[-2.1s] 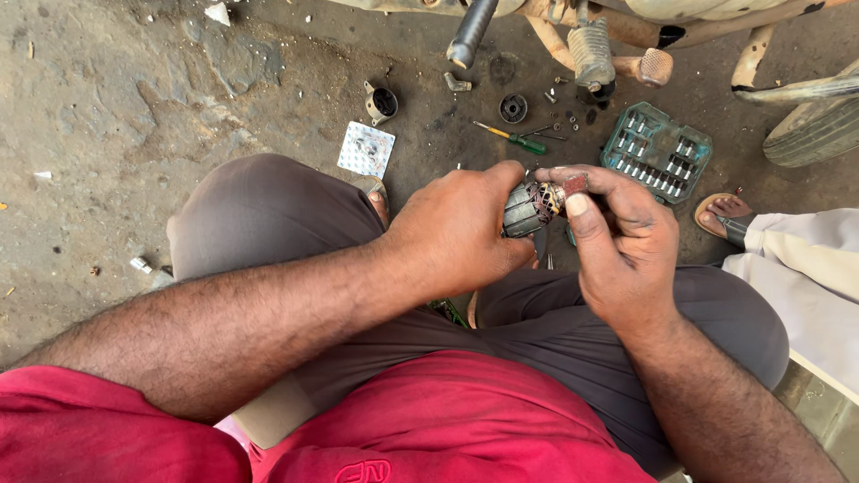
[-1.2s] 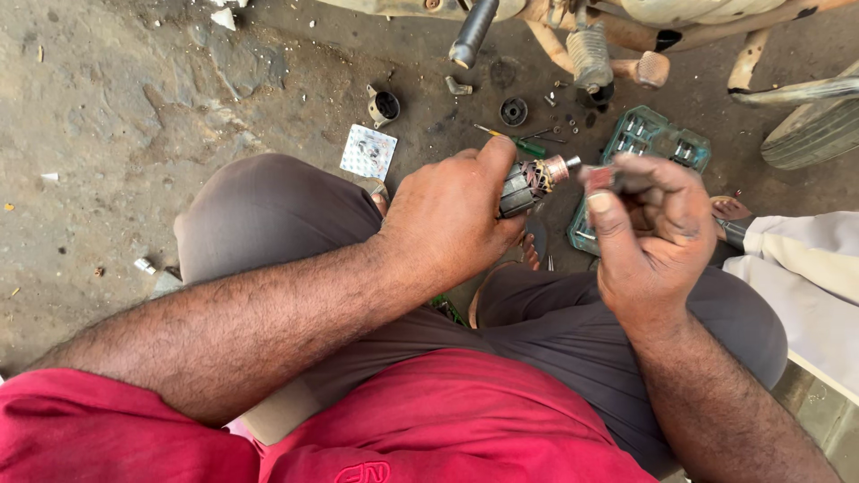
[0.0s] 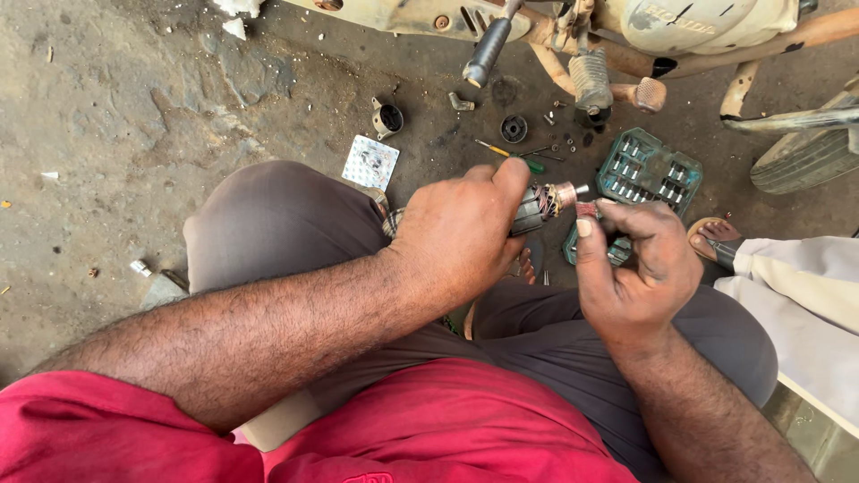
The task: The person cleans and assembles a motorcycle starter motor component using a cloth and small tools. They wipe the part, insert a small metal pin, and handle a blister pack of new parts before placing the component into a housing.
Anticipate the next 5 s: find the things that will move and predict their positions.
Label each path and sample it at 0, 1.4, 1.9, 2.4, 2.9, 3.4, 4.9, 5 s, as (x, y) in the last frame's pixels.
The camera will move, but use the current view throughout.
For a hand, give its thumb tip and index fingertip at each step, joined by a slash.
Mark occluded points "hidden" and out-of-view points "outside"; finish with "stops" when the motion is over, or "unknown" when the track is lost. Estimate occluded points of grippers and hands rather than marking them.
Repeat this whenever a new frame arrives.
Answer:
starter motor armature: (537, 205) (542, 216) (537, 218) (545, 214) (545, 207) (555, 217) (537, 225) (539, 226)
small red sandpaper piece: (587, 211) (587, 201) (578, 200) (578, 196) (577, 204) (584, 192) (595, 227) (590, 223)
beige checked cloth: (392, 223) (465, 326) (405, 237) (407, 217) (404, 222) (411, 212) (470, 311) (497, 292)
left hand: (517, 240)/(510, 185) (540, 252)/(526, 192) (529, 256)/(530, 194) (517, 243)/(527, 193) (520, 245)/(526, 183) (520, 238)/(533, 203) (550, 273)/(538, 227) (553, 269)/(536, 226)
right hand: (589, 215)/(611, 215) (593, 214)/(607, 203) (581, 210)/(598, 199) (579, 208)/(578, 193) (587, 212)/(600, 202) (589, 202)/(603, 204) (599, 231)/(613, 222) (593, 229)/(611, 222)

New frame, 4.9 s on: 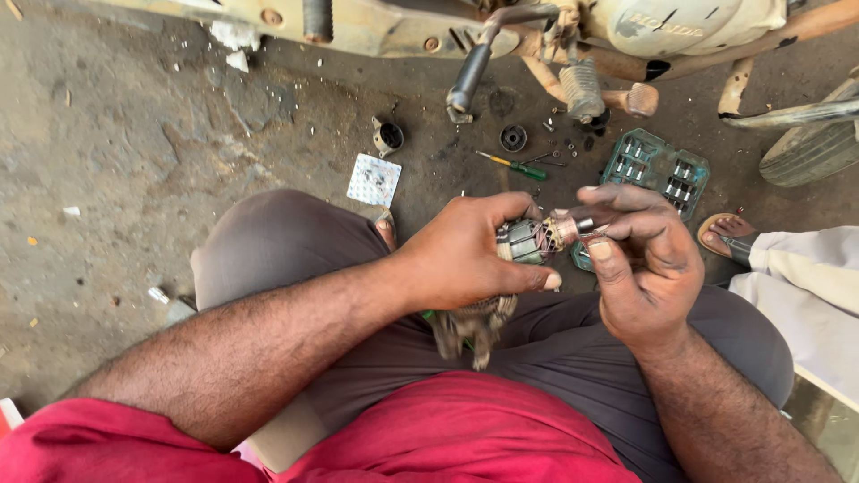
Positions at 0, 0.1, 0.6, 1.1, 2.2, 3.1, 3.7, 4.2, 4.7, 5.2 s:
starter motor armature: (534, 237) (536, 239) (538, 228) (539, 235) (541, 243) (555, 240) (548, 238) (543, 244) (551, 239) (543, 242)
small red sandpaper piece: (592, 236) (587, 233) (574, 223) (625, 206) (589, 231) (615, 226) (599, 222) (588, 227) (599, 217) (580, 233)
beige checked cloth: (472, 326) (498, 306) (513, 250) (407, 260) (408, 263) (408, 259) (407, 263) (404, 266) (408, 255) (403, 258)
left hand: (549, 285)/(536, 239) (553, 281)/(534, 238) (534, 266)/(516, 215) (537, 268)/(516, 221) (541, 274)/(522, 225) (556, 281)/(539, 222) (550, 275)/(535, 219) (549, 275)/(528, 222) (542, 278)/(535, 221) (540, 277)/(527, 217)
right hand: (596, 240)/(610, 231) (590, 238)/(608, 231) (574, 225)/(595, 226) (621, 218)/(638, 214) (585, 236)/(609, 234) (617, 229)/(635, 228) (604, 225)/(620, 222) (590, 232)/(608, 232) (600, 225)/(620, 223) (587, 237)/(602, 233)

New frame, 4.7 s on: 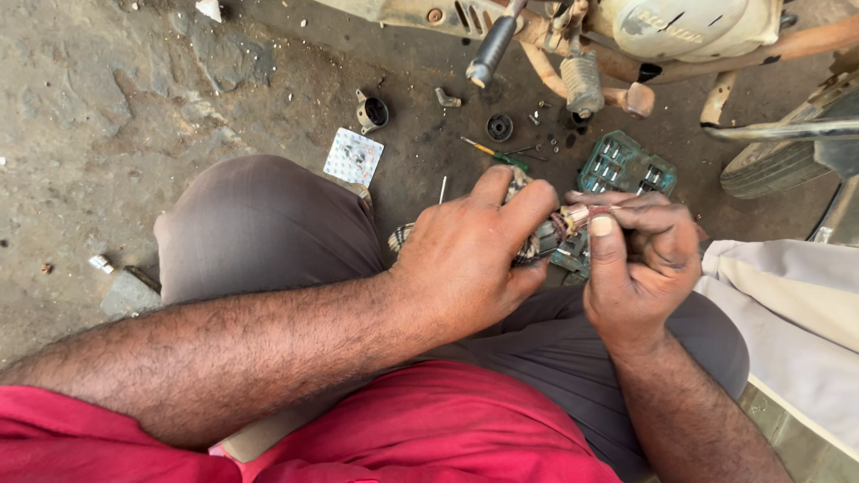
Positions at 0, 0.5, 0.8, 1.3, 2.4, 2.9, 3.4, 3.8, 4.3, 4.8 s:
starter motor armature: (553, 231) (544, 233) (548, 232) (546, 237) (571, 219) (565, 221) (572, 219) (567, 216) (563, 220) (573, 220)
small red sandpaper piece: (599, 212) (579, 227) (592, 224) (599, 231) (596, 211) (584, 217) (592, 217) (583, 206) (569, 207) (594, 205)
beige checked cloth: (403, 237) (397, 240) (399, 244) (400, 247) (425, 201) (416, 207) (432, 195) (444, 187) stops
left hand: (539, 270)/(539, 211) (537, 269)/(531, 207) (539, 267)/(533, 206) (535, 275)/(527, 210) (523, 251)/(543, 216) (524, 252)/(538, 217) (528, 260)/(548, 222) (535, 258)/(549, 231) (531, 263)/(547, 230) (528, 258)/(554, 210)
right hand: (599, 220)/(619, 219) (586, 231)/(602, 228) (593, 230)/(611, 232) (596, 238)/(620, 235) (596, 219)/(609, 218) (587, 225)/(602, 225) (596, 224)/(611, 226) (589, 215)/(599, 218) (579, 210)/(587, 215) (601, 213)/(608, 216)

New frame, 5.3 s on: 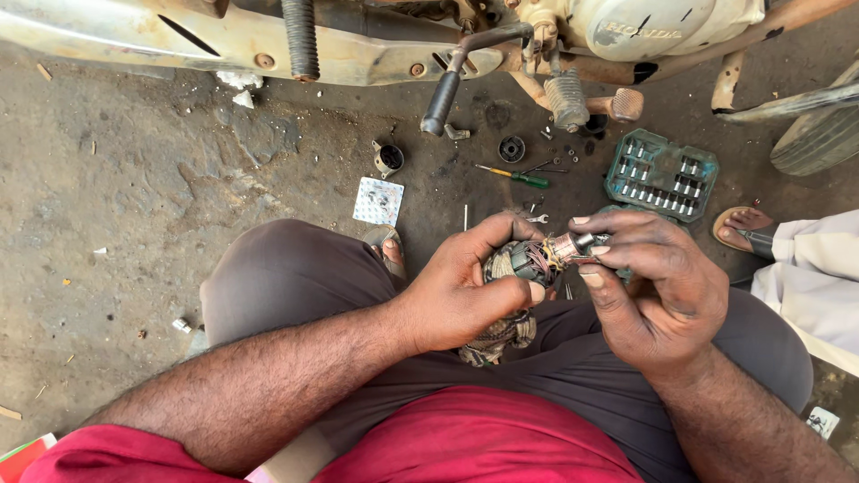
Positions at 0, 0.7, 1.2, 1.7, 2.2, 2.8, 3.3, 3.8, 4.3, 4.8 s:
starter motor armature: (534, 259) (546, 265) (532, 239) (536, 248) (539, 254) (541, 245) (541, 236) (546, 238) (547, 238) (549, 244)
small red sandpaper piece: (587, 260) (592, 260) (581, 237) (572, 233) (584, 245) (567, 242) (579, 237) (563, 223) (578, 239) (558, 222)
beige checked cloth: (497, 335) (502, 347) (503, 256) (511, 264) (515, 272) (398, 272) (396, 262) (401, 259) (402, 256) (416, 254)
left hand: (536, 295)/(545, 253) (542, 291)/(550, 267) (531, 275)/(523, 236) (538, 284)/(522, 234) (538, 292)/(523, 239) (528, 291)/(512, 239) (525, 287)/(515, 227) (522, 288)/(522, 237) (518, 286)/(526, 236) (529, 291)/(529, 252)
right hand: (585, 265)/(605, 254) (589, 261)/(612, 256) (584, 241)/(601, 240) (576, 236)/(598, 236) (588, 250)/(605, 248) (573, 243)/(588, 249) (586, 247)/(599, 246) (564, 227)/(579, 234) (578, 244)/(589, 245) (564, 229)/(576, 235)

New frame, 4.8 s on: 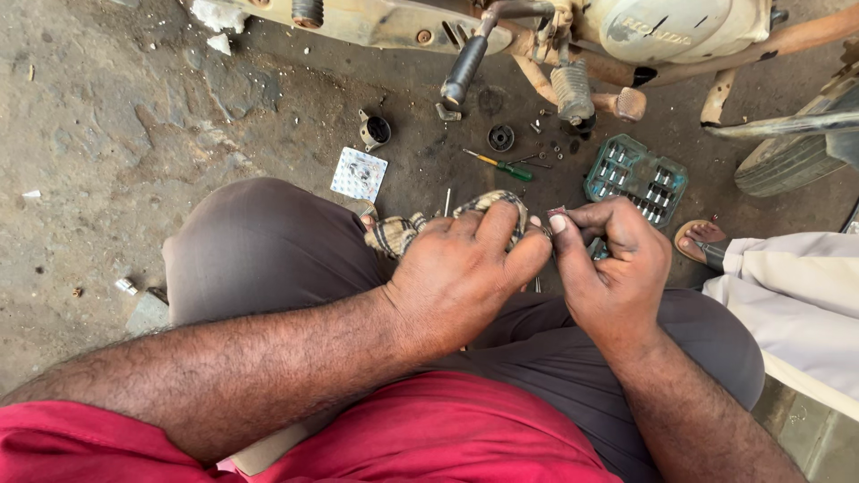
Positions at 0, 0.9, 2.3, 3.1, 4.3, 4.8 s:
starter motor armature: (548, 233) (553, 239) (504, 183) (516, 210) (516, 205) (520, 215)
beige checked cloth: (409, 231) (422, 223) (463, 276) (497, 237) (476, 286) (492, 229)
left hand: (521, 279)/(528, 239) (516, 277)/(536, 243) (507, 213)/(502, 183) (525, 243)/(511, 184) (519, 226)/(527, 202) (523, 240)/(520, 214)
right hand: (562, 220)/(574, 228) (564, 217)/(585, 230) (562, 221)/(579, 214) (560, 226)/(574, 218) (574, 221)/(602, 218) (567, 220)/(582, 215)

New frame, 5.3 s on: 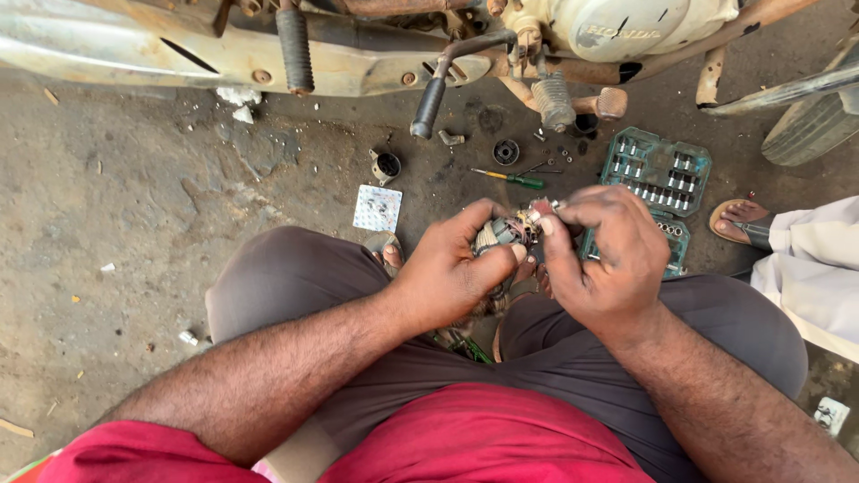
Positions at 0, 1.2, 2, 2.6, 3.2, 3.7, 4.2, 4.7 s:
starter motor armature: (511, 231) (514, 214) (521, 227) (529, 230) (527, 221) (523, 228) (528, 238) (529, 240)
small red sandpaper piece: (542, 208) (576, 218) (562, 208) (567, 228) (601, 223) (604, 229) (559, 227) (557, 221)
beige checked cloth: (483, 288) (482, 289) (491, 301) (485, 329) (481, 314) (475, 315) (500, 292) (508, 255)
left hand: (517, 254)/(515, 231) (498, 231)/(525, 215) (537, 256)/(526, 240) (547, 259)/(545, 239) (539, 254)/(549, 236) (536, 259)/(538, 239) (545, 272)/(524, 241) (546, 273)/(516, 235)
right hand: (550, 217)/(572, 218) (578, 226)/(596, 221) (570, 222)/(580, 216) (568, 229)/(587, 224) (608, 233)/(622, 220) (605, 237)/(604, 227) (575, 237)/(572, 212) (558, 232)/(571, 222)

